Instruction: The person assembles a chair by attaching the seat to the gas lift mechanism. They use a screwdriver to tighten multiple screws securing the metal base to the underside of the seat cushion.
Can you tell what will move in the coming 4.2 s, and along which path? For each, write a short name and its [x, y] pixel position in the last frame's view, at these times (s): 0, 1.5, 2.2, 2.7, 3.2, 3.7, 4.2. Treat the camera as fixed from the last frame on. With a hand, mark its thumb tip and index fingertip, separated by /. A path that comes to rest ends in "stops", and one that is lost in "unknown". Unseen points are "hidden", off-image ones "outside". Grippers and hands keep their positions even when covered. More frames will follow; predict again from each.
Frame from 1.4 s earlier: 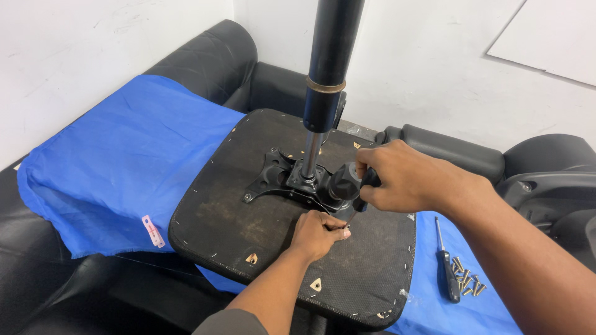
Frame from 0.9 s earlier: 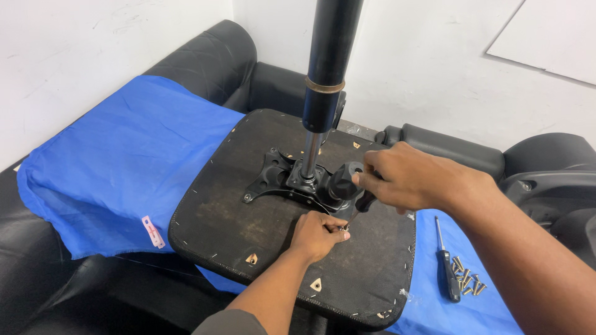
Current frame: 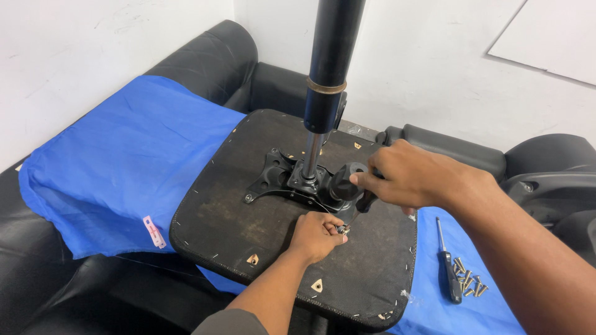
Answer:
right hand: [360, 182]/[390, 194] [359, 189]/[375, 183] [358, 188]/[367, 175] [361, 188]/[363, 175] [358, 185]/[381, 181] [362, 180]/[377, 175] [357, 182]/[368, 178]

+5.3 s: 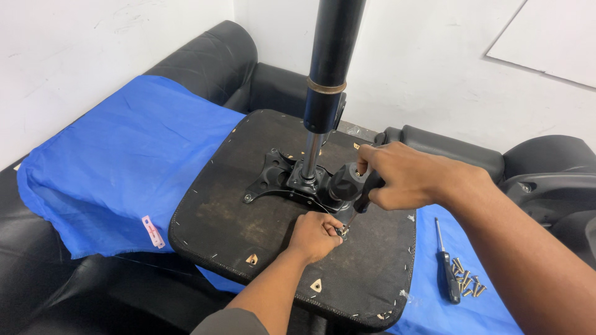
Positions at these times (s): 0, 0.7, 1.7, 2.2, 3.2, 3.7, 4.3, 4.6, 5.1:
right hand: [367, 192]/[367, 172] [365, 182]/[379, 188] [371, 194]/[362, 179] [367, 197]/[372, 185] [360, 194]/[369, 176] [363, 189]/[377, 177] [352, 189]/[367, 176] [359, 192]/[370, 171] [365, 182]/[387, 190]

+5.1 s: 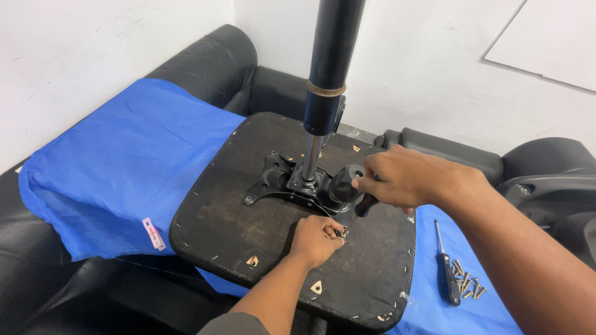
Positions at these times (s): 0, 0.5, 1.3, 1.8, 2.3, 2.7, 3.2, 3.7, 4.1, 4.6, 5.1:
right hand: [363, 183]/[386, 191] [360, 186]/[365, 169] [363, 192]/[364, 172] [350, 182]/[367, 170] [356, 192]/[369, 173] [364, 184]/[382, 179] [359, 187]/[374, 183] [357, 191]/[361, 176] [362, 190]/[369, 179] [359, 198]/[362, 180] [367, 189]/[381, 181]

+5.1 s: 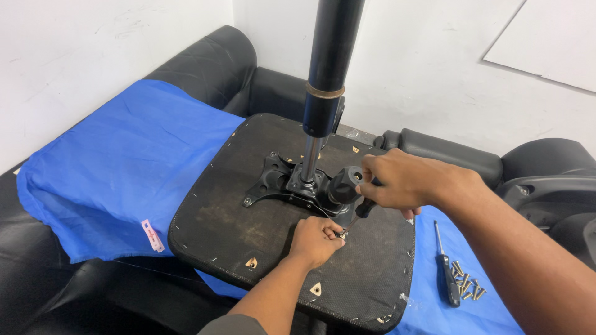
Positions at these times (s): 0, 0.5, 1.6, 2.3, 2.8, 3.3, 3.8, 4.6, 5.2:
right hand: [367, 190]/[380, 182] [359, 190]/[368, 181] [358, 197]/[358, 176] [356, 189]/[366, 179] [357, 191]/[359, 173] [363, 186]/[383, 188] [361, 195]/[370, 180] [365, 185]/[385, 192] [380, 195]/[356, 190]

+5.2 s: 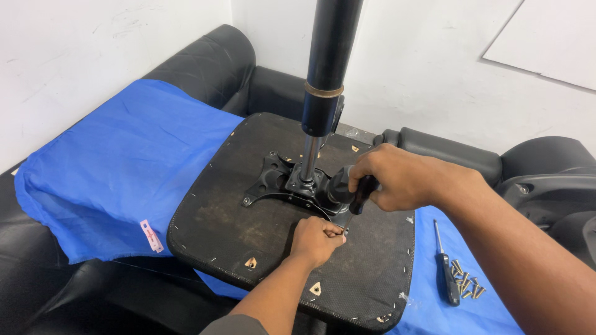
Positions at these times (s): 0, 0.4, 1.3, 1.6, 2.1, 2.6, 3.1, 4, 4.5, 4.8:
black-handled screwdriver: [357, 206] [362, 209] [358, 212] [359, 214] [356, 215] [377, 210] [410, 169] [375, 216] stops
right hand: [380, 194]/[355, 190] [377, 205]/[361, 191] [365, 210]/[370, 195] [359, 204]/[385, 207] [359, 197]/[388, 210] [386, 180]/[415, 200] [425, 163]/[432, 165] [390, 231]/[402, 236] [463, 269]/[467, 264] [467, 269]/[469, 265]

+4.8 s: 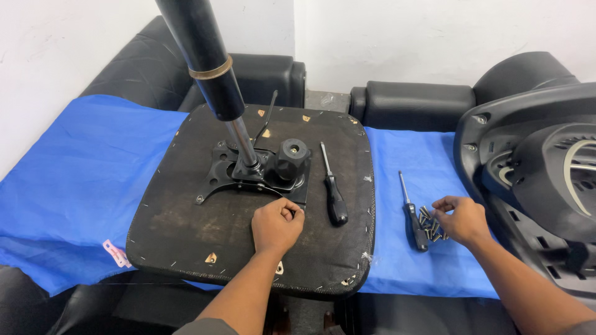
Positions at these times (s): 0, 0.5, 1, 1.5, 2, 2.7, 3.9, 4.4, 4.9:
black-handled screwdriver: [332, 184] [332, 184] [332, 184] [332, 184] [332, 184] [331, 195] [253, 197] [192, 182] [169, 174]
brass screw: hidden [423, 207] [382, 177] [326, 193] [301, 210] [217, 212] [173, 201] stops
left hand: [300, 213]/[297, 216] [301, 217]/[302, 213] [312, 222]/[307, 214] [322, 215]/[311, 182] [301, 223]/[287, 185] [220, 215]/[217, 207] [174, 204]/[172, 198] stops
right hand: [432, 212]/[435, 208] [424, 209]/[427, 202] [387, 177]/[387, 173] [331, 195]/[331, 190] [309, 209]/[306, 201] [321, 213]/[336, 176] [232, 191]/[246, 188] [169, 183]/[174, 169] [142, 170]/[143, 154]

